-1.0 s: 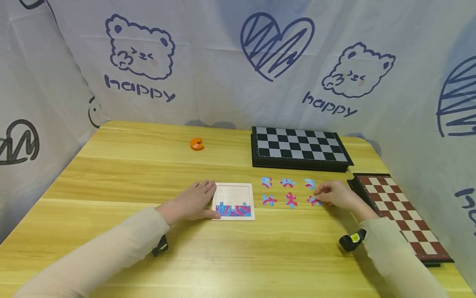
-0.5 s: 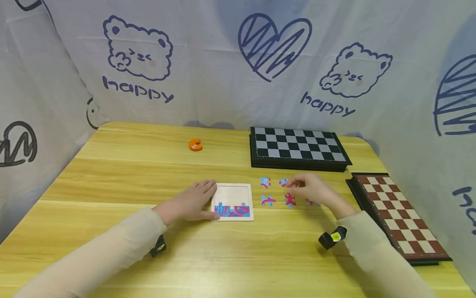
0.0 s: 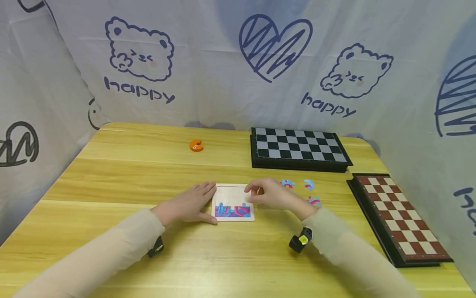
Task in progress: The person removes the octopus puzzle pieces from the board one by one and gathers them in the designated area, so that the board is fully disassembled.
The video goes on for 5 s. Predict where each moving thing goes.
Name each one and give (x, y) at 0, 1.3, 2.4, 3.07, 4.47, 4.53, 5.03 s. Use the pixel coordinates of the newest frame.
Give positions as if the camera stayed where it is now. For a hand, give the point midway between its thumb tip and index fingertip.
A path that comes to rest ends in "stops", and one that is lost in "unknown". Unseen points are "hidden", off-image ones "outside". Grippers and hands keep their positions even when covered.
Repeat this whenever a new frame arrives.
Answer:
blue and purple corner puzzle piece: (221, 211) (221, 209) (251, 211) (272, 224) stops
right hand: (245, 194) (221, 204) (250, 203) (269, 216) (240, 206) (238, 205) (235, 206)

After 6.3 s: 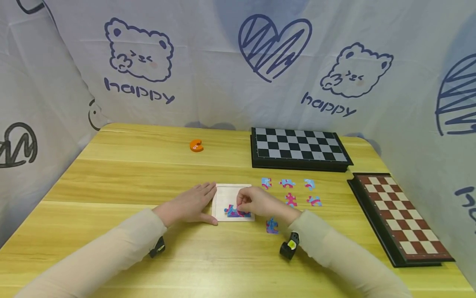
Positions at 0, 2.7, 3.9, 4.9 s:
purple and blue edge puzzle piece: (234, 212) (296, 227) stops
right hand: (237, 204) (288, 210) (244, 205) (244, 201)

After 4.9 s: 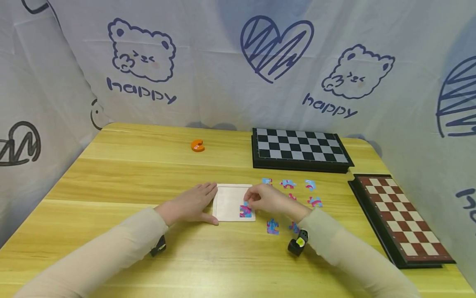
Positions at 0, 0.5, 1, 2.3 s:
pink and blue corner puzzle piece: (246, 211) (247, 210) (279, 205) hidden
right hand: (245, 201) (246, 200) (278, 197) unknown

